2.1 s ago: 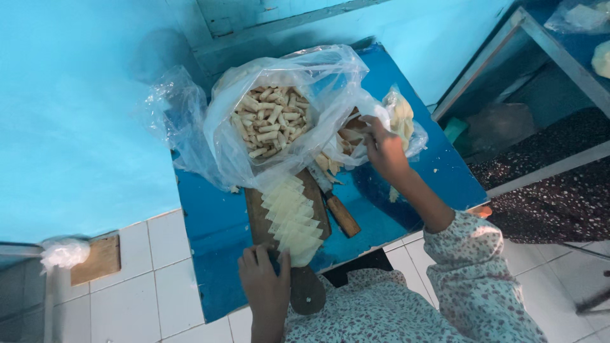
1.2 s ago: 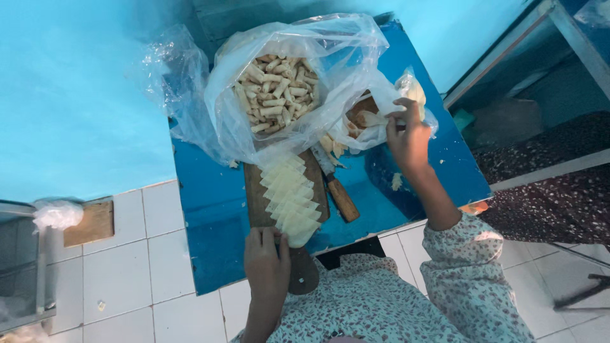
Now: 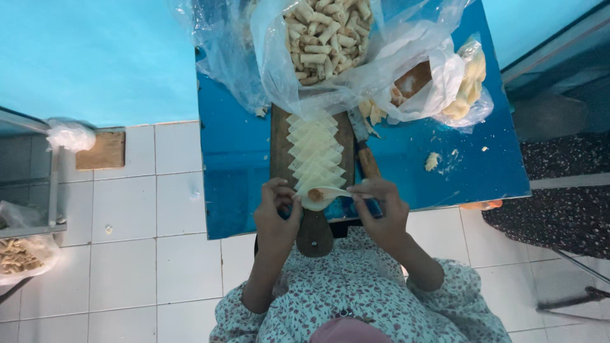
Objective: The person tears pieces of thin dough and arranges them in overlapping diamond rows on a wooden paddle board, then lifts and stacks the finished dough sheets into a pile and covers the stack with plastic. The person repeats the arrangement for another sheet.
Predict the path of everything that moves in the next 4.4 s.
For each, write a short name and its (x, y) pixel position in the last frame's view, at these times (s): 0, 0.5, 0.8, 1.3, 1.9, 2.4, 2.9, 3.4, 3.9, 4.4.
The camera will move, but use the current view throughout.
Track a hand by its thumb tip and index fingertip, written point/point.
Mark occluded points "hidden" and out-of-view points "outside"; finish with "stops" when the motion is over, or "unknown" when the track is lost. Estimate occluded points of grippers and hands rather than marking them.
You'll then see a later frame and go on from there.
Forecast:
small white plastic spoon: (328, 193) (328, 197) (328, 199) (407, 121) (403, 109) stops
thin cut dough wrapper: (315, 199) (315, 202) (315, 203) (317, 201) (311, 200) (303, 203) (300, 198) (305, 196) (312, 198) (310, 194)
left hand: (299, 198)/(284, 182) (300, 198)/(285, 185) (298, 198)/(287, 184) (311, 206)/(308, 193) (304, 208)/(303, 199) (297, 213)/(298, 204) (295, 212)/(299, 196) (306, 212)/(304, 199) (303, 207)/(310, 194) (304, 203)/(304, 196)
right hand: (356, 195)/(367, 184) (358, 206)/(370, 202) (361, 209)/(370, 204) (435, 132)/(463, 130) (329, 206)/(345, 192) (317, 204)/(336, 193) (308, 210)/(317, 201) (322, 211)/(316, 201) (322, 202)/(326, 189) (319, 208)/(319, 191)

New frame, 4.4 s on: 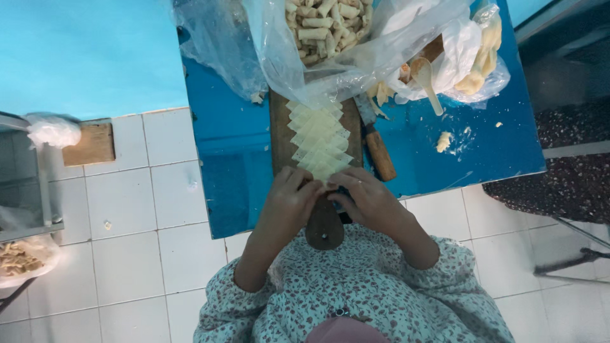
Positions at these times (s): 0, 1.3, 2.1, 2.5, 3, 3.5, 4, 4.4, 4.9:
small white plastic spoon: (425, 82) (425, 82) (425, 82) (425, 82) (425, 82) (425, 82) (425, 82) (423, 75) (423, 65)
thin cut dough wrapper: (326, 184) (319, 177) (317, 185) (313, 182) (299, 191) (312, 9) hidden hidden hidden
left hand: (318, 193)/(319, 186) (312, 188)/(316, 177) (310, 181)/(303, 150) (304, 177)/(290, 147) (291, 201)/(279, 171) (289, 192)/(275, 166) (291, 182)/(284, 163) (299, 175)/(290, 157) (303, 185)/(287, 173)
right hand: (334, 197)/(335, 180) (329, 185)/(326, 169) (330, 182)/(329, 170) (329, 167)/(333, 154) (304, 195)/(315, 160) (357, 74)/(405, 29) (427, 121)/(441, 102) (424, 98)/(447, 76) (436, 69)/(449, 41)

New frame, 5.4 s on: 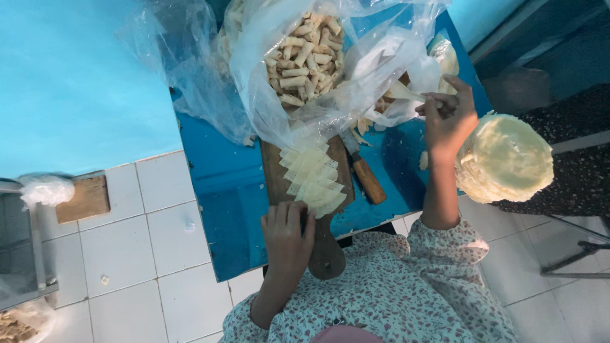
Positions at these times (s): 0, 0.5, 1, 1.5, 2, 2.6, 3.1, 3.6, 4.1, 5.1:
small white plastic spoon: (404, 92) (347, 193) (343, 201) (371, 166) (400, 105) stops
thin cut dough wrapper: (324, 204) (327, 206) (332, 206) (337, 204) (337, 202) (331, 204) (327, 201) (328, 204) (332, 204) (328, 197)
left hand: (312, 213)/(305, 210) (316, 214)/(311, 204) (323, 212)/(316, 201) (332, 211)/(331, 203) (329, 210)/(330, 200) (320, 213)/(320, 203) (319, 212)/(318, 202) (326, 220)/(322, 208) (325, 214)/(326, 205) (331, 209)/(329, 201)
right hand: (431, 97)/(447, 76) (383, 186)/(390, 166) (383, 206)/(393, 200) (412, 177)/(433, 173) (369, 176)/(380, 163) (337, 203)/(345, 178) (327, 214)/(336, 194) (340, 211)/(337, 196) (341, 219)/(341, 194) (344, 204)/(337, 187)

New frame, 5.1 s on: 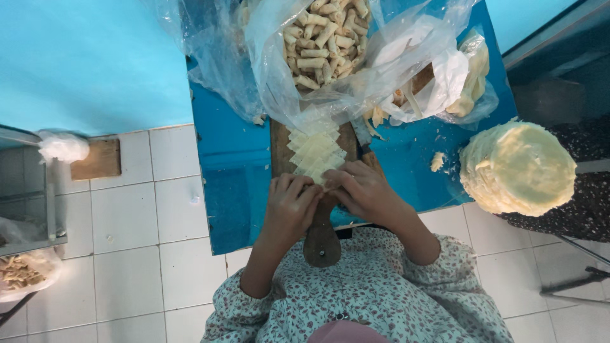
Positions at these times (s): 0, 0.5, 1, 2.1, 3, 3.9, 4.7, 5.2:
empty clear plastic bag: (215, 58) (215, 58) (215, 58) (215, 58) (193, 49) (261, 197) (261, 189) (258, 188)
left hand: (320, 197)/(319, 188) (316, 192)/(317, 183) (317, 188)/(318, 181) (316, 186)/(298, 161) (118, 34)/(115, 21) (261, 253)/(252, 255) (263, 241)/(258, 245) (256, 240)/(250, 243)
right hand: (333, 193)/(328, 175) (331, 191)/(323, 170) (334, 184)/(332, 174) (330, 179)/(343, 148) (365, 187)/(382, 161) (403, 233)/(430, 209) (529, 197)/(550, 180) (526, 199)/(557, 164)

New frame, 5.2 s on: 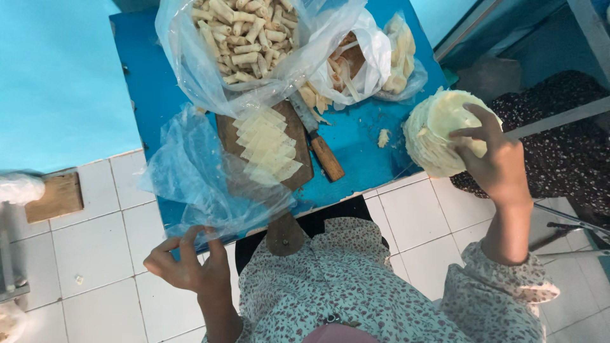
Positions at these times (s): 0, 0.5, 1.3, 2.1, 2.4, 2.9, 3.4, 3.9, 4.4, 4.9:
empty clear plastic bag: (208, 181) (206, 181) (208, 176) (221, 181) (221, 181) (221, 181) (221, 181) (221, 181) (221, 181) (210, 179)
thin stack of round dough sheets: (461, 125) (460, 124) (461, 121) (464, 123) (463, 119) (479, 116) (532, 77) (591, 19) outside (405, 127)
left hand: (207, 228)/(199, 232) (205, 228)/(198, 233) (214, 230)/(200, 223) (457, 192)/(453, 158) (457, 181)/(454, 146) (451, 178)/(452, 146) (449, 178)/(448, 146) (452, 180)/(452, 146) (401, 269)/(409, 232) (217, 234)/(207, 221)
right hand: (453, 145)/(468, 105) (446, 147)/(458, 111) (458, 134)/(479, 108) (459, 154)/(463, 124) (476, 147)/(488, 111) (511, 107)/(540, 75) (565, 80)/(606, 42) (566, 70)/(599, 47) outside (410, 105)/(388, 48)

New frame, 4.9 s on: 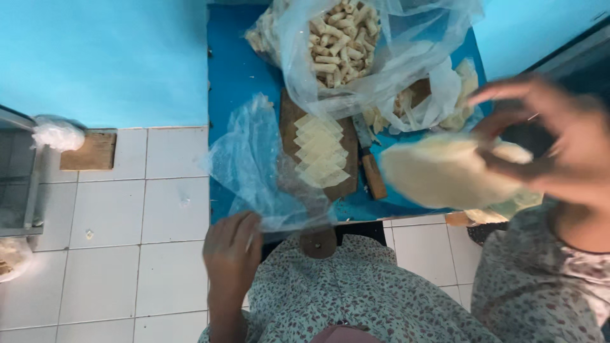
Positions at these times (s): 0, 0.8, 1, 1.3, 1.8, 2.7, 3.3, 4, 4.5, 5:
empty clear plastic bag: (262, 176) (124, 289) (130, 262) (200, 255) (243, 250) (256, 208) (253, 190) (244, 183) (236, 195) (236, 195)
thin stack of round dough sheets: (453, 171) (225, 73) (235, 94) stops
left hand: (258, 230)/(254, 216) (49, 330)/(38, 333) (78, 304)/(50, 311) (170, 299)/(159, 286) (199, 281)/(192, 269) (207, 201)/(191, 202) (218, 194)/(214, 175) (229, 190)/(232, 173) (340, 251)/(348, 243) (459, 242)/(458, 230)
right hand: (485, 156)/(480, 100) (202, 107)/(159, 82) (194, 177)/(183, 121) (225, 228)/(237, 171) (278, 247)/(286, 206) (289, 201)/(282, 154) (262, 239)/(245, 226) (286, 227)/(279, 209) (549, 203)/(566, 200) (547, 195)/(571, 185)

